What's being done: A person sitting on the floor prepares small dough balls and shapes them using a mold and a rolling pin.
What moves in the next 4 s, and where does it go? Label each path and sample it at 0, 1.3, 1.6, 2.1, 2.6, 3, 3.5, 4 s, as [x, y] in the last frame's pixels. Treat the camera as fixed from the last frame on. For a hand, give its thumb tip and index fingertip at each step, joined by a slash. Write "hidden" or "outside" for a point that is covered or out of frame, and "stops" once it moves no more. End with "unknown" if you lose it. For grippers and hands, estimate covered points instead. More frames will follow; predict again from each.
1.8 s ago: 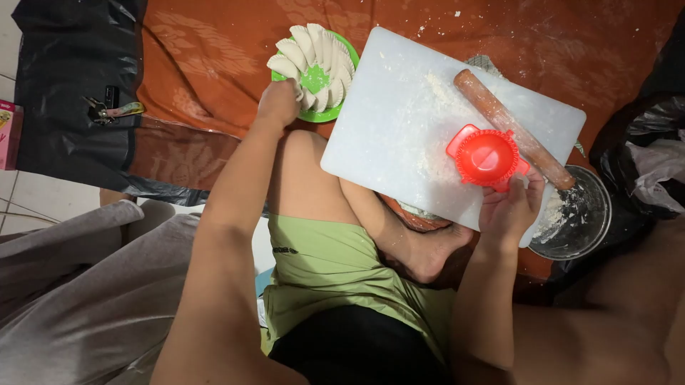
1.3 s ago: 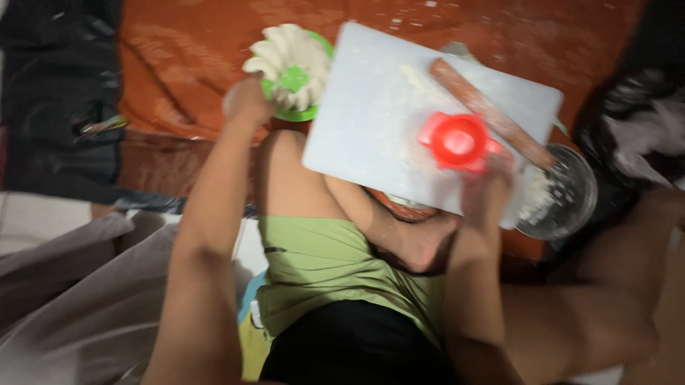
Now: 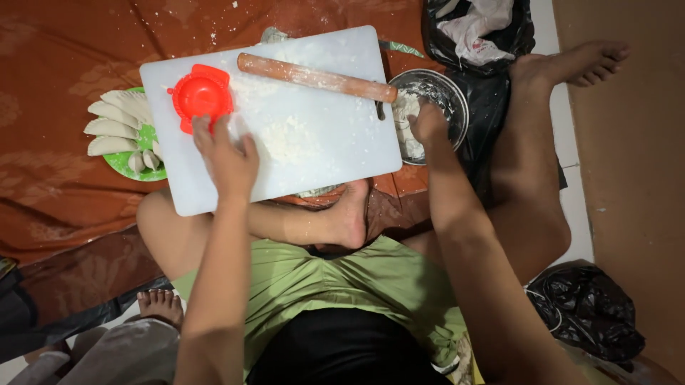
small white dough ball: hidden [428, 106] [425, 109] [424, 113] [415, 103] [293, 127] [253, 136] [294, 123]
left hand: [249, 139]/[230, 120] [254, 135]/[231, 116] [255, 137]/[236, 118] [259, 140]/[237, 121] [254, 129]/[229, 111] [276, 102]/[289, 114] [226, 105]/[246, 114] [255, 87]/[272, 83]
right hand: [409, 116]/[421, 100] [425, 94]/[428, 86] [424, 100]/[427, 95] [425, 85]/[429, 95] [424, 74]/[427, 85] [303, 137]/[302, 109] [280, 116]/[266, 93] [286, 93]/[283, 99]

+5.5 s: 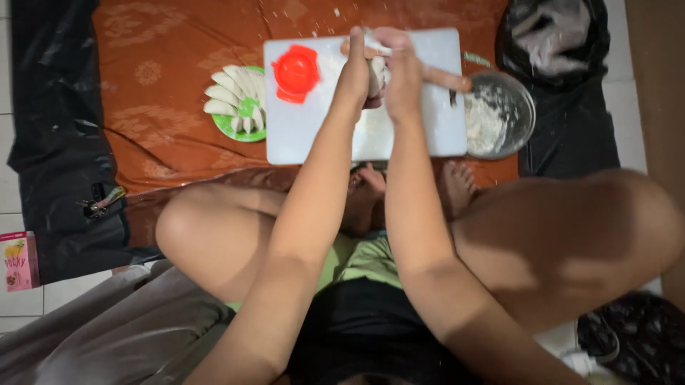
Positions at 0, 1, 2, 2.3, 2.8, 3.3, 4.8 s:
small white dough ball: [378, 73] [350, 92] [352, 102] [339, 53] [353, 73] [343, 59] [315, 74]
left hand: [349, 31]/[378, 58] [343, 61]/[344, 65] [352, 85]/[356, 95] [326, 25]/[343, 39] [325, 27]/[350, 55] [354, 41]/[352, 46] [301, 40]/[316, 70]
right hand: [402, 46]/[376, 37] [377, 52]/[358, 53] [414, 82]/[401, 85] [349, 37]/[334, 38] [355, 53]/[362, 73] [381, 43]/[365, 37] [369, 45]/[347, 41]

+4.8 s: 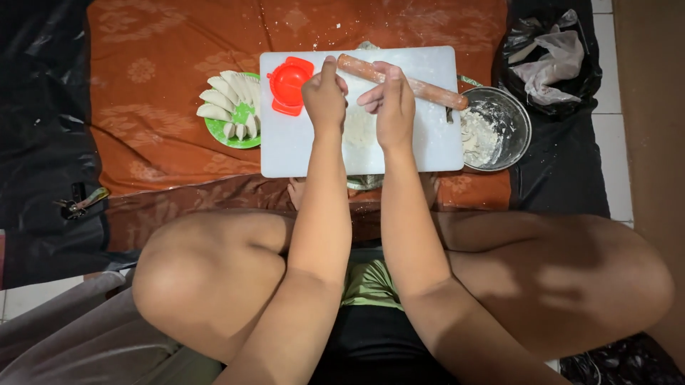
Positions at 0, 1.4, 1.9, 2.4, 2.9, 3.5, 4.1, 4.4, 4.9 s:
small white dough ball: [338, 94] [346, 94] [398, 111] [350, 90] [399, 110] [399, 111] [399, 112] [399, 113] [393, 107]
left hand: [327, 60]/[340, 90] [329, 53]/[347, 71] [373, 54]/[365, 61] [326, 54]/[344, 74] [392, 61]/[372, 71] [336, 62]/[345, 81] [364, 57]/[365, 66] [366, 56]/[370, 65] [339, 64]/[345, 92]
right hand: [398, 73]/[374, 66] [388, 76]/[360, 62] [410, 77]/[417, 93] [415, 58]/[393, 55] [409, 80]/[389, 105] [398, 63]/[373, 56] [386, 81]/[373, 102] [427, 76]/[404, 105] [408, 66]/[370, 68]

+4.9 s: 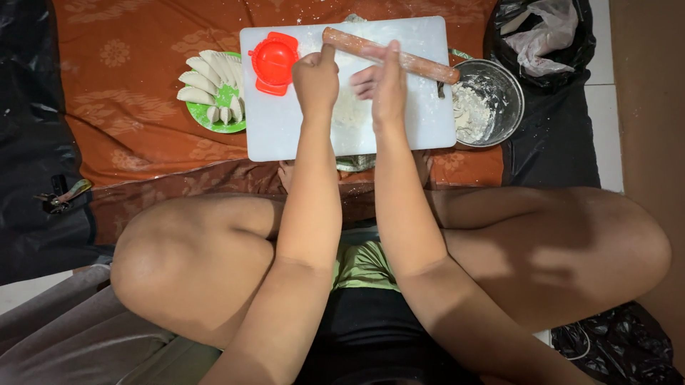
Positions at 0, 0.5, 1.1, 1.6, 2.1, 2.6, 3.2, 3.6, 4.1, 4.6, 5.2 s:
small white dough ball: [386, 91] [380, 84] [345, 67] [351, 76] [387, 95] [391, 94] [396, 94] [398, 93] [396, 96] [394, 99] [332, 89]
left hand: [328, 47]/[335, 77] [367, 37]/[384, 52] [344, 46]/[352, 61] [330, 32]/[356, 58] [353, 40]/[366, 53] [318, 40]/[328, 37] [344, 45]/[345, 46] [367, 48]/[358, 59] [319, 39]/[331, 77] [387, 54]/[366, 64] [319, 60]/[335, 83]
right hand: [399, 48]/[361, 51] [381, 66]/[374, 63] [386, 55]/[364, 41] [368, 58]/[344, 57] [392, 62]/[390, 90] [374, 51]/[358, 24] [413, 51]/[392, 48] [424, 54]/[398, 60] [401, 49]/[371, 44] [410, 72]/[399, 75] [383, 50]/[375, 43]

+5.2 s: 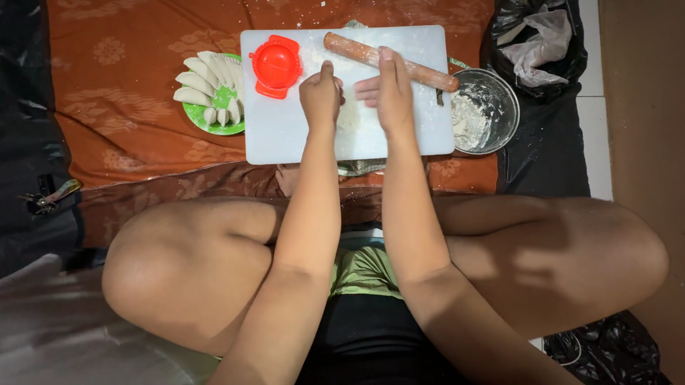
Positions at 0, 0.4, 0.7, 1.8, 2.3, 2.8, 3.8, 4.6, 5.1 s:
small white dough ball: [336, 92] [367, 98] [393, 103] [376, 93] [355, 88] [332, 82] [385, 86] [350, 91] [387, 91]
left hand: [324, 63]/[340, 87] [356, 62]/[366, 71] [357, 48]/[367, 60] [367, 46]/[357, 42] [374, 53]/[368, 47] [295, 48]/[339, 65] [383, 44]/[379, 48] [320, 38]/[346, 66] [377, 41]/[377, 63]
right hand: [389, 55]/[380, 47] [371, 80]/[358, 82] [407, 70]/[412, 73] [395, 71]/[374, 83] [411, 58]/[386, 54] [386, 62]/[361, 44] [416, 59]/[381, 74] [394, 87]/[358, 60] [375, 71]/[374, 89]

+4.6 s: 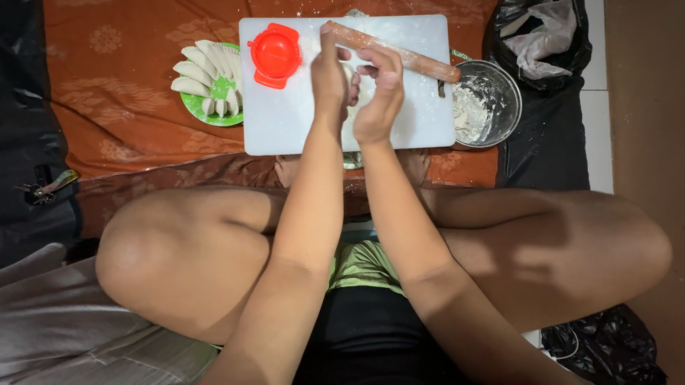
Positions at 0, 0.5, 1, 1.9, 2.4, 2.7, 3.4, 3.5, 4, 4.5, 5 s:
small white dough ball: [349, 83] [386, 84] [346, 57] [369, 86] [380, 101] [318, 62] [376, 90] [376, 89] [355, 52] [335, 62] [402, 93]
left hand: [318, 29]/[345, 58] [376, 32]/[377, 55] [362, 52]/[355, 46] [382, 39]/[359, 48] [368, 46]/[366, 57] [324, 39]/[327, 53] [352, 20]/[350, 28] [353, 27]/[357, 55] [371, 39]/[368, 27] [318, 15]/[338, 66] [369, 29]/[361, 51]
right hand: [392, 78]/[356, 51] [374, 63]/[373, 82] [402, 52]/[362, 37] [390, 60]/[373, 81] [409, 63]/[392, 74] [394, 51]/[353, 46] [369, 72]/[366, 85] [358, 77]/[372, 75] [410, 64]/[398, 29] [387, 65]/[361, 42] [404, 59]/[409, 82]

